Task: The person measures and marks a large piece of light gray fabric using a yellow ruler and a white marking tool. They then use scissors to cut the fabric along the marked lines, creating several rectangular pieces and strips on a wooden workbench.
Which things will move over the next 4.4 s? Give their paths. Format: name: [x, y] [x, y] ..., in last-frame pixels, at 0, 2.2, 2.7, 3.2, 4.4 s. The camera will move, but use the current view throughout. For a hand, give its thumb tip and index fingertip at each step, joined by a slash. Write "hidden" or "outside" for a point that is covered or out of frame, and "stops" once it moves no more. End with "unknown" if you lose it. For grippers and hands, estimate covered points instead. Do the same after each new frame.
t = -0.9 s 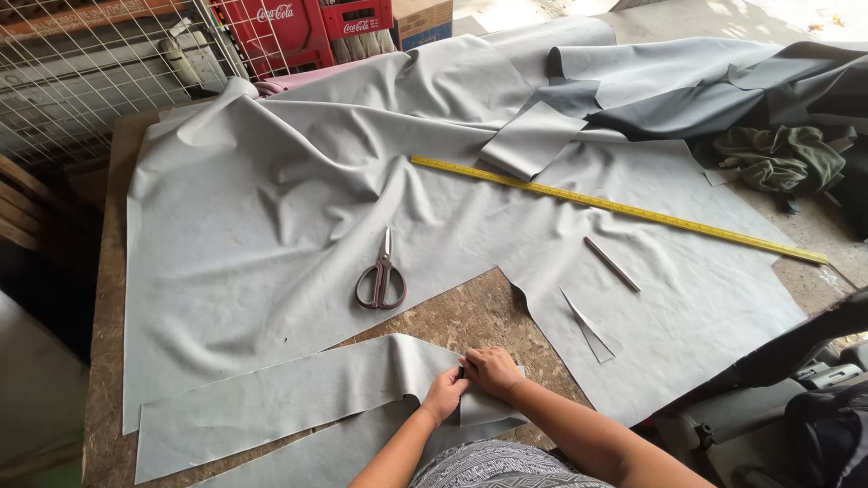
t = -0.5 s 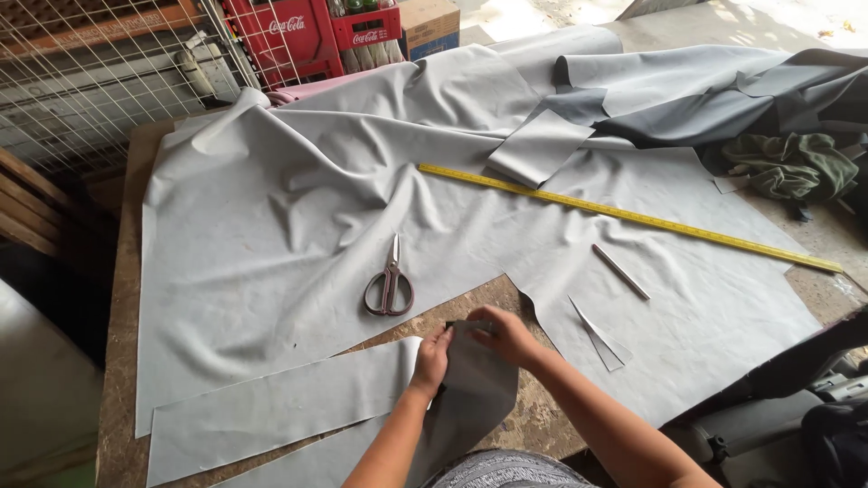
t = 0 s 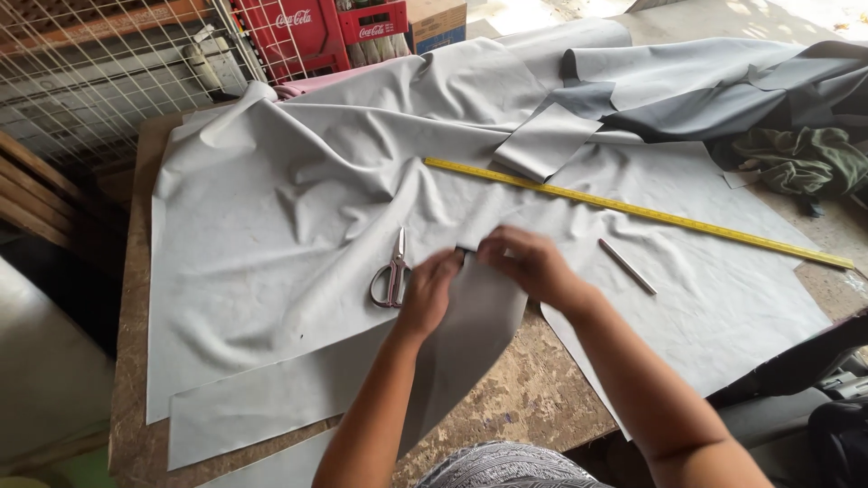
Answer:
long gray fabric strip: [441, 346] [313, 203] [296, 144] [298, 174] [332, 307]
left hand: [453, 258]/[468, 262] [201, 14]/[186, 34] [253, 138]/[216, 113] [115, 129]/[116, 125] [417, 403]/[416, 384]

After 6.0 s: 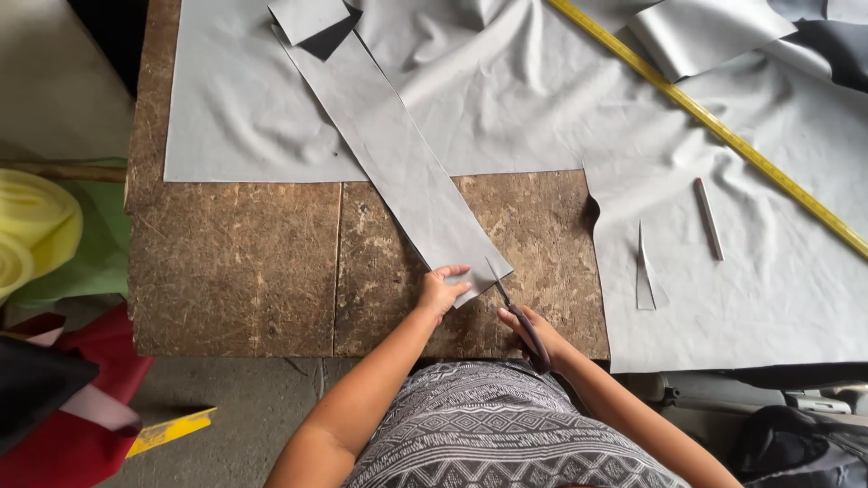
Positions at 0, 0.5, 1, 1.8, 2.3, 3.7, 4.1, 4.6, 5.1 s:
long gray fabric strip: [384, 149] [384, 146] [386, 151] [386, 158] [390, 161] [390, 170] stops
scissors with maroon handles: [514, 312] [513, 307] [510, 307] [500, 298] [497, 286] [502, 296] [499, 289] stops
left hand: [473, 284]/[469, 264] [474, 286]/[469, 263] [475, 293]/[468, 270] [477, 304]/[472, 279] [480, 312]/[475, 286] [463, 302]/[456, 279] [465, 305]/[458, 283] stops
right hand: [496, 310]/[504, 324] [494, 303]/[503, 319] [488, 298]/[496, 313] [479, 278]/[490, 298] [468, 266]/[481, 280] [476, 279]/[487, 293] stops

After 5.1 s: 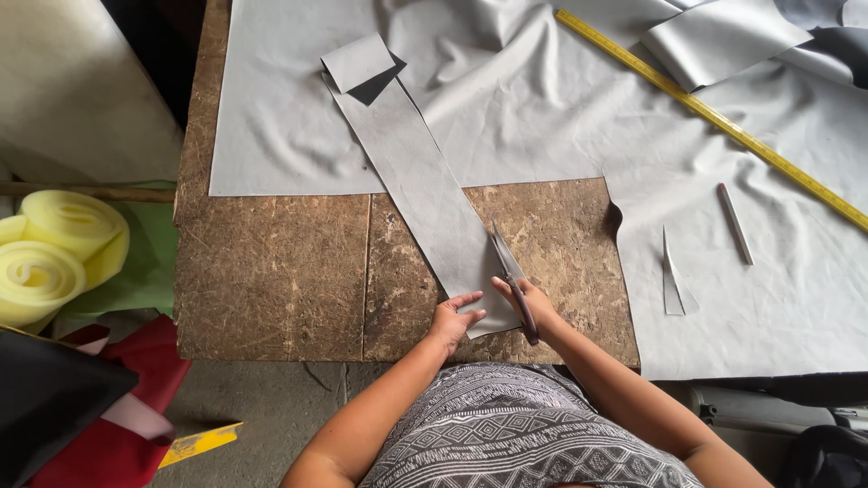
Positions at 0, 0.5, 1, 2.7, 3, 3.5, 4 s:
long gray fabric strip: [414, 180] [413, 175] [402, 159] hidden hidden [595, 211] [630, 210]
scissors with maroon handles: [517, 290] [525, 271] [564, 243] stops
folded gray fabric piece: [723, 42] [723, 42] [723, 42] [705, 45] [710, 38] outside [763, 145]
left hand: [488, 311]/[481, 289] [483, 307]/[476, 283] [413, 265]/[429, 254] unknown
right hand: [493, 276]/[507, 289] [497, 264]/[514, 267] [491, 250]/[491, 211] [691, 63]/[708, 89] [692, 59]/[714, 91] outside [856, 234]/[863, 230]

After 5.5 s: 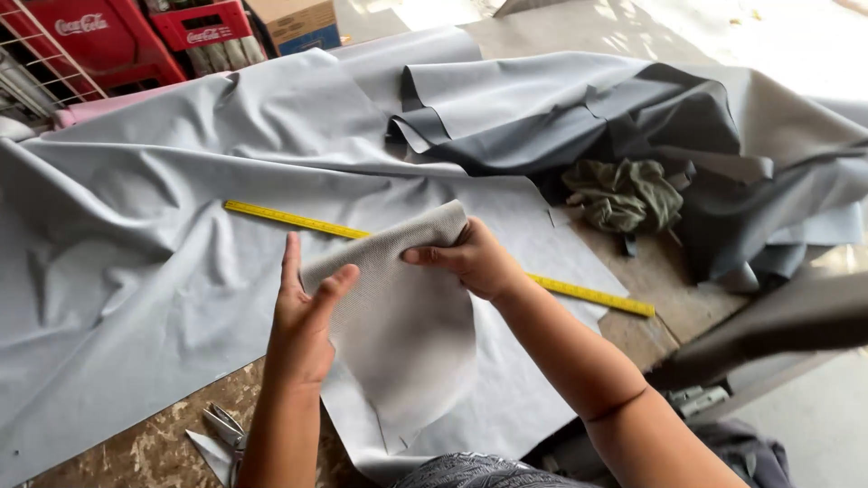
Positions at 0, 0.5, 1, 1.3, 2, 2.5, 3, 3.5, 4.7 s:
folded gray fabric piece: [400, 312] [426, 223] [634, 178] [644, 175] stops
large light gray fabric sheet: [210, 244] [210, 244] [250, 269] [245, 257] [256, 243] [206, 257] [196, 230] [197, 236] [231, 265]
long yellow ruler: [441, 258] [441, 258] [441, 258] [441, 258] [461, 254] [361, 268] [343, 270] [343, 270] [464, 237]
white marking pen: hidden [435, 329] [435, 329] [435, 329] [510, 237] [388, 264] [374, 198] [385, 200] [520, 244]
small triangular gray fabric offcut: [210, 455] [210, 455] [210, 455] [210, 455] [210, 455] [210, 455] hidden hidden [238, 449]
left hand: [347, 266]/[289, 236] [406, 206]/[354, 162] [285, 328]/[282, 329] [328, 332]/[327, 339] [305, 281]/[315, 307] [113, 302]/[114, 307] [143, 332]/[135, 318] [155, 367]/[145, 341] [205, 423]/[190, 418]
right hand: [405, 261]/[408, 244] [490, 147]/[484, 137] [620, 217]/[621, 207] [448, 330]/[462, 324] [504, 269]/[520, 247] [393, 285]/[414, 279] [383, 225]/[404, 225] [401, 226]/[407, 222] [534, 269]/[548, 266]

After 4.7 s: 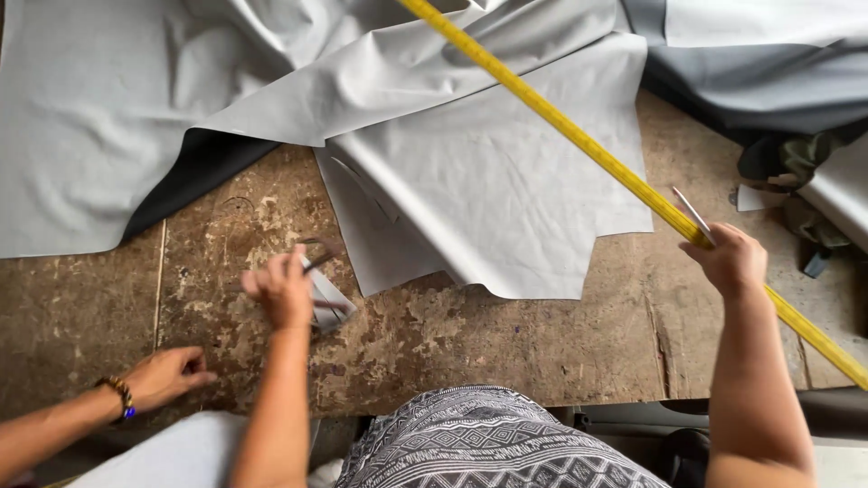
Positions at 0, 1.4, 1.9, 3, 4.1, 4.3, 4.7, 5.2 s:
scissors with maroon handles: [315, 278] [198, 301] stops
long yellow ruler: [631, 180] [583, 270] [610, 288] [531, 287] [535, 292] stops
white marking pen: [693, 216] [631, 259] [671, 274] [633, 264] [478, 271] [483, 279] [482, 274] [350, 275]
thin tapered gray fabric scrap: [366, 187] [339, 235] [266, 249] [241, 276] stops
left hand: [303, 263]/[291, 253] [346, 261]/[344, 258] [260, 272]/[253, 262] [332, 291]/[282, 290] [345, 300]/[287, 297] stops
right hand: [680, 244]/[699, 247] [633, 285]/[634, 262] [670, 301]/[669, 287] [623, 289]/[633, 272] [459, 298]/[463, 284] [473, 298]/[471, 298] [474, 301]/[472, 299] [327, 274]/[321, 274]

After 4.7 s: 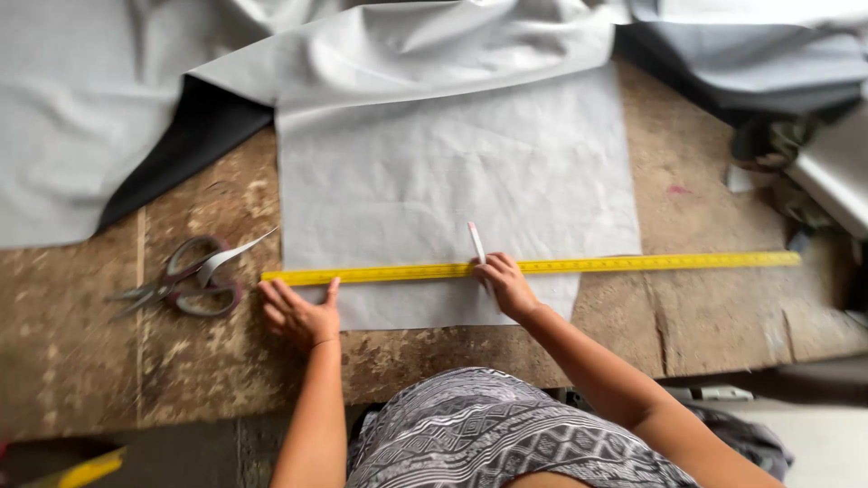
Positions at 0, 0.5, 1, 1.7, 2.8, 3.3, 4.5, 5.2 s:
scissors with maroon handles: [183, 283] [183, 283] [183, 283] [183, 283] [164, 279] [182, 282] [658, 264] [635, 258]
long yellow ruler: [536, 267] [528, 269] [526, 268] [532, 269] [739, 146] [753, 162] stops
white marking pen: [479, 249] [337, 254] [383, 262] [544, 246] [781, 134] [671, 162] [680, 184] [680, 184]
left hand: [337, 280]/[274, 279] [340, 280]/[277, 280] [339, 280]/[276, 279] [313, 280]/[268, 278] [206, 269]/[191, 298] [206, 287]/[203, 294] [576, 288]/[556, 275] [563, 284]/[563, 284]
right hand: [473, 276]/[472, 274] [323, 251]/[316, 252] [372, 264]/[369, 269] [522, 287]/[526, 274] [739, 155]/[757, 131] [672, 173]/[666, 157] [645, 270]/[647, 279] [626, 273]/[625, 275]

